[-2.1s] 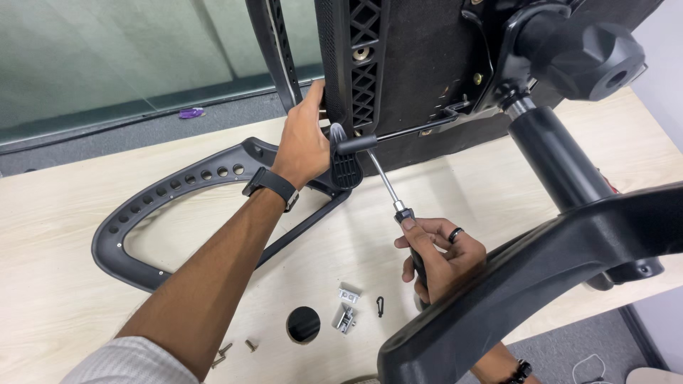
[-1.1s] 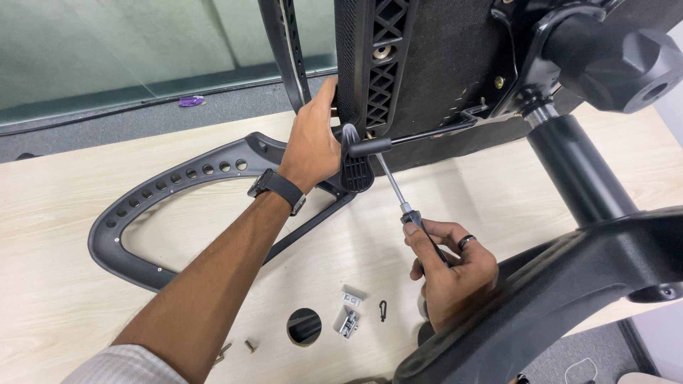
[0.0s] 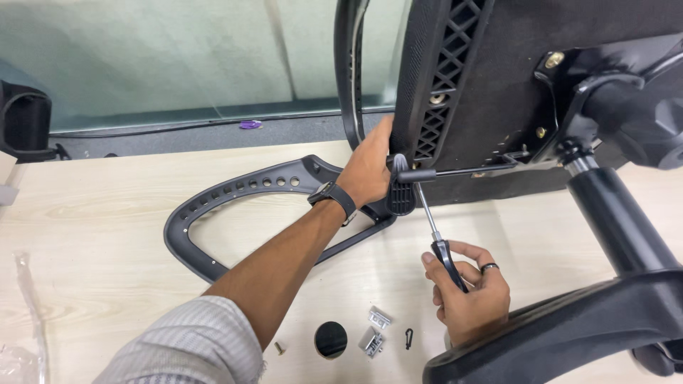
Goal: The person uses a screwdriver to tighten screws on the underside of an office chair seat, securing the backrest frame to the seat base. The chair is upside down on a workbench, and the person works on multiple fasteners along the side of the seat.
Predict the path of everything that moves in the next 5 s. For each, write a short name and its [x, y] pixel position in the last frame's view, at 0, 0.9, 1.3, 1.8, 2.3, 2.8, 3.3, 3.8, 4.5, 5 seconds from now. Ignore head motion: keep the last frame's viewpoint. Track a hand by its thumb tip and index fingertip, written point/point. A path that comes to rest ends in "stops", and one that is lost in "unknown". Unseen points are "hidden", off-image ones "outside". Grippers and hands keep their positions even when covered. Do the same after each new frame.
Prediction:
black-handled flathead screwdriver: [441, 249] [452, 235] [447, 242] [453, 256] [448, 226] [475, 198] [482, 192] [485, 190] [478, 192] [470, 202]
left hand: [398, 161]/[401, 119] [388, 162]/[399, 115] [399, 169]/[400, 122] [408, 164]/[398, 105] [427, 173]/[388, 114] [422, 173]/[394, 116] [400, 162]/[407, 107] [431, 170]/[399, 103] [424, 167]/[405, 109] [430, 168]/[408, 125]
right hand: [426, 258]/[443, 252] [460, 236]/[440, 252] [455, 246]/[435, 257] [456, 260]/[440, 271] [423, 231]/[429, 244] [427, 185]/[451, 198] [426, 182]/[455, 190] [428, 178]/[456, 188] [431, 175]/[451, 189] [433, 177]/[435, 190]

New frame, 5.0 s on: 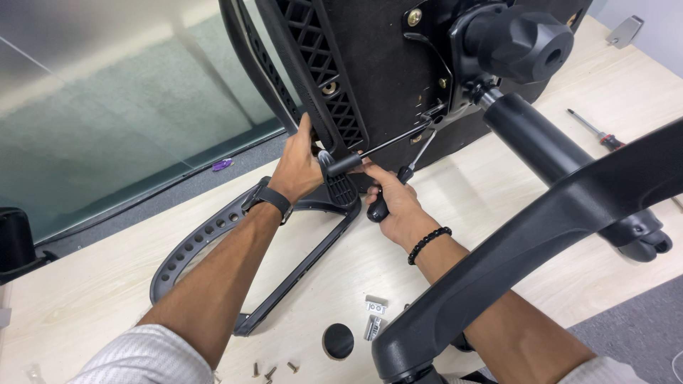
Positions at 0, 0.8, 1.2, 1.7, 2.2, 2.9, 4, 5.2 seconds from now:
black-handled flathead screwdriver: [406, 174] [398, 225] [395, 222] [391, 222] [394, 221] [406, 216] stops
left hand: [354, 157]/[325, 124] [358, 167]/[311, 107] [356, 169]/[303, 112] [360, 167]/[301, 106] [321, 158]/[302, 107] [317, 154]/[313, 120] [309, 161]/[313, 116] [318, 160]/[314, 119]
right hand: [364, 163]/[372, 173] [402, 236]/[401, 223] [398, 234]/[401, 216] [393, 234]/[397, 220] [386, 230]/[400, 224] [406, 232]/[421, 227] [399, 230]/[415, 223] [399, 233]/[410, 232]

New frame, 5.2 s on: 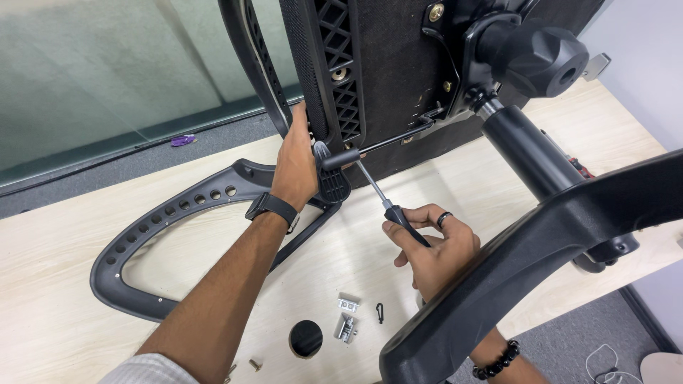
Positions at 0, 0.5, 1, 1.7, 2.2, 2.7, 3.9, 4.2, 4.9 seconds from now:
black-handled flathead screwdriver: [394, 213] [395, 213] [386, 215] [387, 212] [389, 208] [388, 218] [384, 224] [388, 231] [411, 241]
left hand: [308, 144]/[308, 100] [312, 140]/[310, 104] [315, 142]/[311, 98] [362, 201]/[377, 190] [365, 185]/[380, 182] [348, 183]/[360, 175] [340, 167]/[347, 160] [338, 165]/[344, 160] [336, 157]/[348, 154]
right hand: [391, 229]/[399, 228] [388, 221]/[405, 217] [392, 216]/[380, 234] [396, 210]/[383, 234] [395, 215]/[392, 228] [400, 220]/[385, 237] [391, 234]/[377, 244] [395, 241]/[382, 249] [416, 252]/[400, 262]

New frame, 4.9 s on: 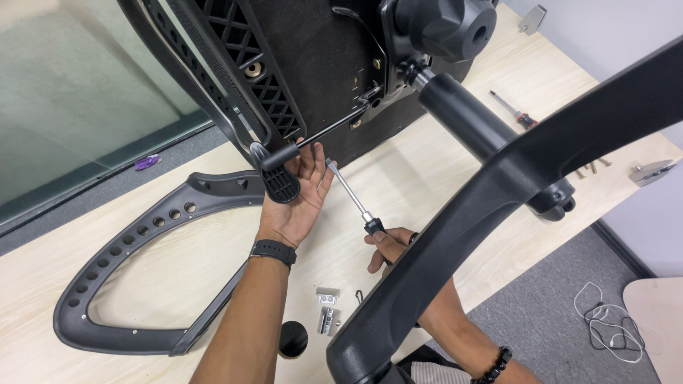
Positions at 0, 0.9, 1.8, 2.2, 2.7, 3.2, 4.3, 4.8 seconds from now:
black-handled flathead screwdriver: [372, 225] [348, 217] [339, 209] [338, 212] [340, 209] [340, 206] [346, 202] [347, 203]
left hand: [284, 154]/[297, 149] [284, 154]/[300, 146] [294, 166]/[300, 156] [293, 166]/[301, 157] [296, 165]/[300, 159] [288, 166]/[208, 111] [276, 133]/[259, 107] [253, 130]/[257, 99]
right hand: [377, 235]/[366, 248] [349, 227]/[348, 240] [352, 206]/[339, 219] [340, 222]/[345, 215] [343, 219]/[345, 219] [347, 210]/[343, 216] [353, 195]/[345, 223] [353, 200]/[348, 226]

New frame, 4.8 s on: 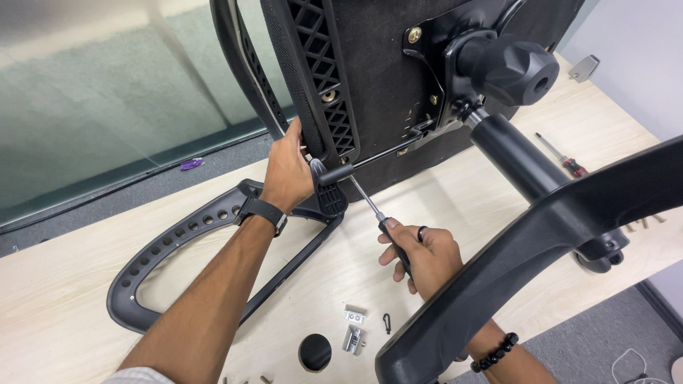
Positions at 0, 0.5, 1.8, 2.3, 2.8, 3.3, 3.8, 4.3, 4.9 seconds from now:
left hand: [305, 147]/[313, 120] [314, 149]/[313, 123] [317, 145]/[312, 120] [343, 168]/[309, 123] [331, 153]/[305, 121] [304, 146]/[303, 115] [317, 149]/[303, 115] stops
right hand: [392, 224]/[383, 248] [388, 225]/[380, 246] [385, 222]/[385, 242] [395, 213]/[378, 227] [384, 217]/[369, 235] [386, 223]/[380, 242] [389, 212]/[390, 232] [388, 214]/[362, 239] [387, 213]/[370, 231]

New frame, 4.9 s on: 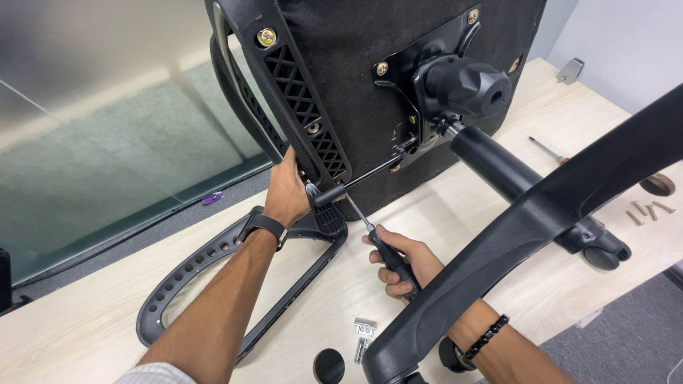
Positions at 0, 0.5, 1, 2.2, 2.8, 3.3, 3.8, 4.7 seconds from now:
left hand: [313, 176]/[304, 149] [324, 178]/[308, 149] [318, 178]/[305, 147] [315, 176]/[308, 151] [308, 171]/[308, 151] [318, 177]/[309, 150] [335, 183]/[308, 153] [342, 186]/[310, 155]
right hand: [383, 229]/[369, 247] [385, 229]/[365, 255] [388, 233]/[375, 256] [386, 233]/[377, 256] [372, 237]/[375, 256] [392, 231]/[378, 260] [377, 248]/[371, 262] [376, 242]/[383, 251]

